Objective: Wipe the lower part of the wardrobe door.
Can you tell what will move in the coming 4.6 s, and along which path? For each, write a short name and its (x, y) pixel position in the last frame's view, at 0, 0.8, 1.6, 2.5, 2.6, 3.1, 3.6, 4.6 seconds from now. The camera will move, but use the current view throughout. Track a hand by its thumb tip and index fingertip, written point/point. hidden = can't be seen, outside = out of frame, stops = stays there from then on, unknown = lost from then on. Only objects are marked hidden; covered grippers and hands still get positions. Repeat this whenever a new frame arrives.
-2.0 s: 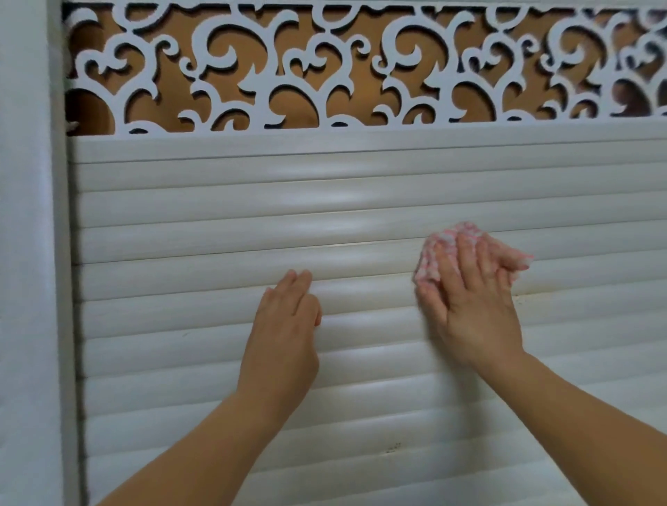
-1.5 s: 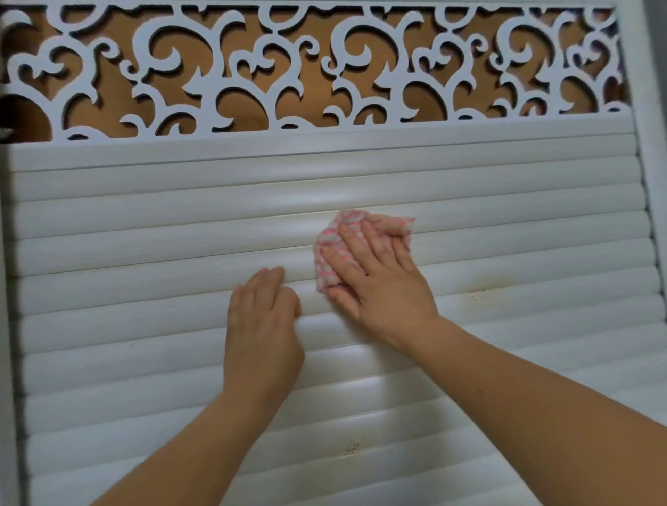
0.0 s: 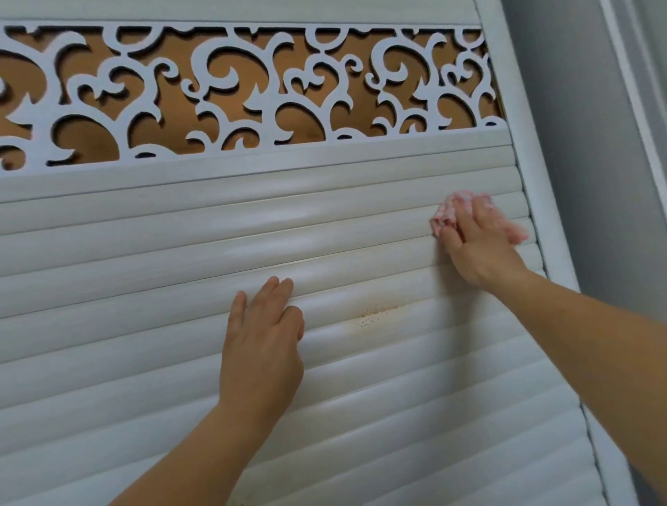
pink and white cleaning cloth: (471, 215) (437, 248) (347, 293) (351, 330) (348, 329) (414, 318) (417, 310) (337, 361)
left hand: (274, 341)/(295, 343) (281, 352)/(304, 356) (265, 359)/(286, 360) (267, 372)/(284, 370) (267, 371)/(284, 370) stops
right hand: (446, 223)/(457, 195) (409, 271)/(413, 237) (319, 329)/(321, 300) (313, 360)/(318, 317) (311, 371)/(311, 333) (397, 340)/(400, 317) (433, 313)/(426, 293) (347, 378)/(334, 361)

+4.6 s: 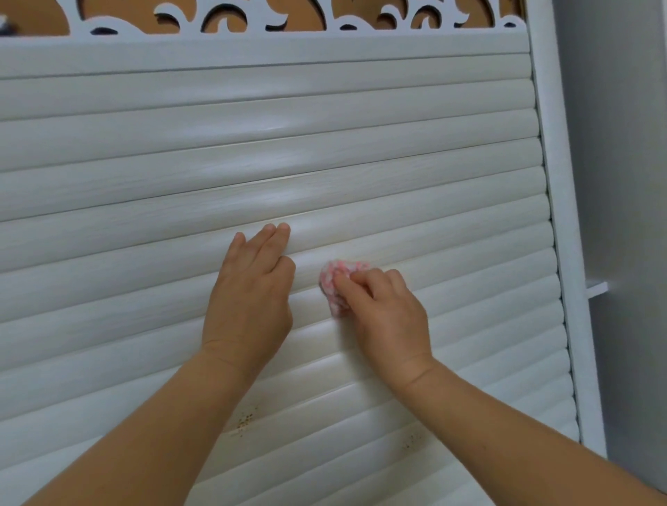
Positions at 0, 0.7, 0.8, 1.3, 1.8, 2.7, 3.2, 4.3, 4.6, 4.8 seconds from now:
pink and white cleaning cloth: (341, 282) (378, 274) (348, 281) (339, 233) (410, 200) (518, 183) (444, 256) (454, 256) (441, 244) (482, 221)
left hand: (264, 291)/(282, 290) (262, 293)/(283, 292) (261, 293)/(282, 290) (266, 293)/(284, 288) (263, 290)/(284, 294) (346, 276)/(357, 280) (356, 274)/(360, 284) (376, 309)/(387, 312) (380, 310)/(384, 313) (375, 311)/(381, 314)
right hand: (352, 296)/(338, 283) (380, 283)/(369, 282) (356, 301)/(338, 297) (346, 266)/(331, 237) (408, 203)/(406, 184) (522, 181)/(512, 175) (445, 262)/(432, 252) (467, 268)/(450, 254) (452, 262)/(434, 239) (489, 227)/(475, 200)

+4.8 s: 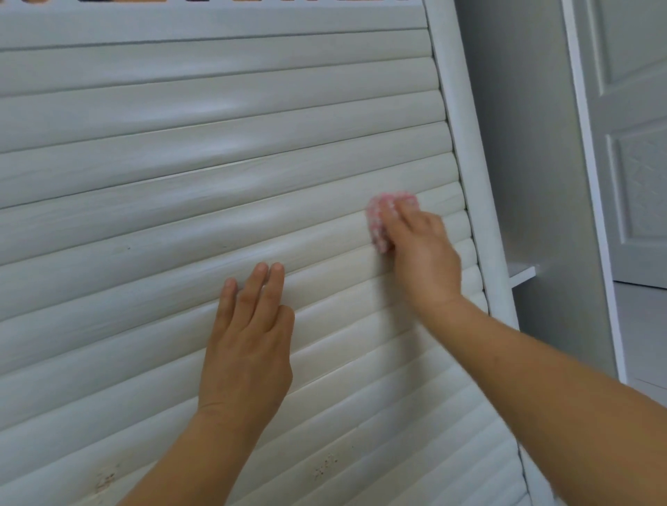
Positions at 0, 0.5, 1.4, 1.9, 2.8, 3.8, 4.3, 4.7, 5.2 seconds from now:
pink and white cleaning cloth: (388, 217) (377, 214) (242, 236) (11, 315) outside (89, 365) (50, 392) outside outside
left hand: (263, 331)/(277, 331) (255, 349)/(278, 348) (7, 458)/(36, 428) outside/(9, 462) outside/(22, 441) outside/(5, 477) outside outside outside
right hand: (394, 223)/(380, 194) (389, 234)/(377, 194) (254, 211)/(254, 220) (30, 286)/outside outside (86, 369)/(91, 359) (44, 388)/(66, 402) unknown

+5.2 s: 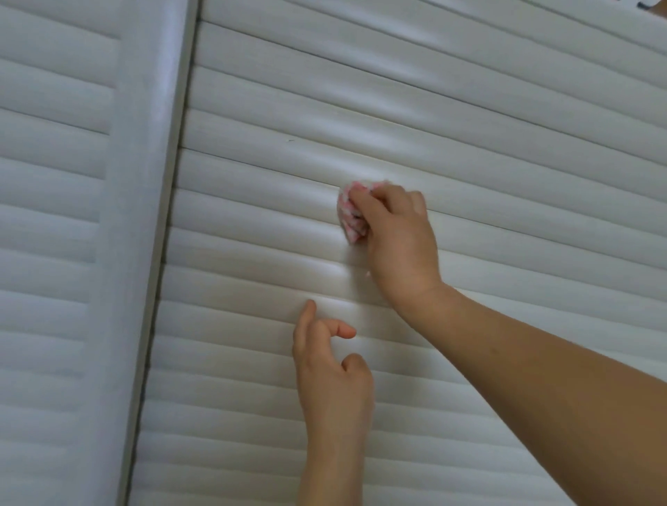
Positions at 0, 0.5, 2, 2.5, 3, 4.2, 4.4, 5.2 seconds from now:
pink and white cleaning cloth: (356, 209) (369, 247) (302, 296) (416, 329) (522, 348) (518, 347) (478, 327) (515, 322)
left hand: (338, 364)/(354, 337) (312, 364)/(329, 342) (301, 385)/(310, 368) (330, 401)/(352, 380) (356, 404)/(376, 391) (361, 402)/(380, 396) (360, 407)/(378, 398) (357, 409)/(377, 406)
right hand: (367, 217)/(348, 195) (377, 258)/(364, 241) (298, 338)/(288, 316) (438, 357)/(408, 323) (537, 349)/(521, 329) (537, 334)/(536, 334) (486, 314)/(487, 303) (529, 311)/(516, 299)

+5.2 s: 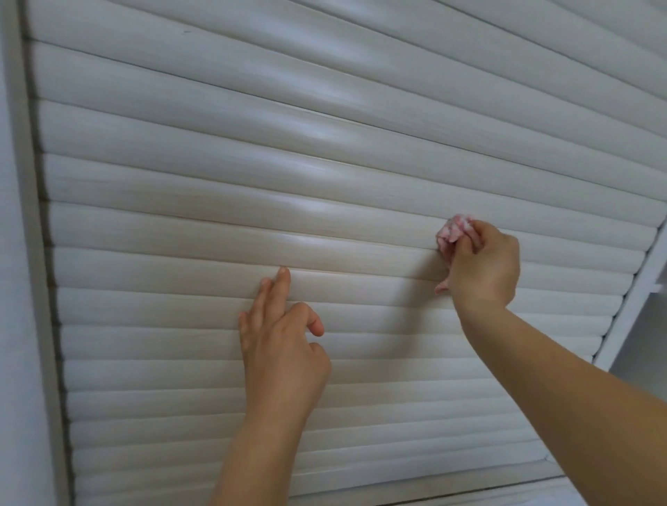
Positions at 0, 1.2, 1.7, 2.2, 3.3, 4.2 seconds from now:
pink and white cleaning cloth: (454, 242) (421, 191) (252, 166) (406, 192) (303, 173) (221, 241)
left hand: (302, 339)/(319, 333) (306, 339)/(319, 333) (302, 344)/(315, 333) (297, 331)/(310, 323) (255, 328)/(269, 311) (241, 339)/(257, 318)
right hand: (467, 229)/(456, 220) (437, 187)/(410, 195) (280, 184)/(267, 168) (424, 206)/(413, 178) (328, 181)/(304, 155) (242, 276)/(230, 231)

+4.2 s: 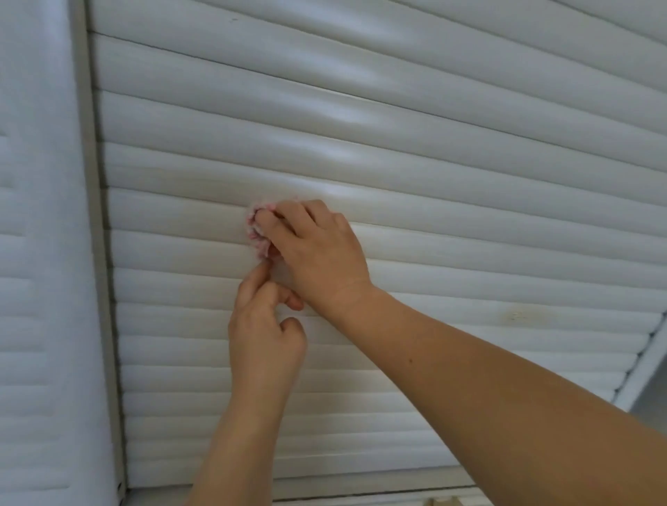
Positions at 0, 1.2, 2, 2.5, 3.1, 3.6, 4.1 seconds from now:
pink and white cleaning cloth: (262, 227) (385, 275) (327, 269) (483, 288) (510, 290) (495, 259) (573, 269)
left hand: (280, 322)/(296, 303) (276, 336)/(296, 323) (281, 338)/(297, 315) (428, 349)/(467, 338) (477, 330)/(475, 336) (477, 320)/(469, 331) (477, 317)/(477, 324)
right hand: (281, 262)/(270, 218) (398, 291)/(387, 263) (353, 289)/(333, 260) (501, 312)/(484, 280) (519, 297)/(513, 274) (511, 278)/(492, 251) (585, 285)/(580, 256)

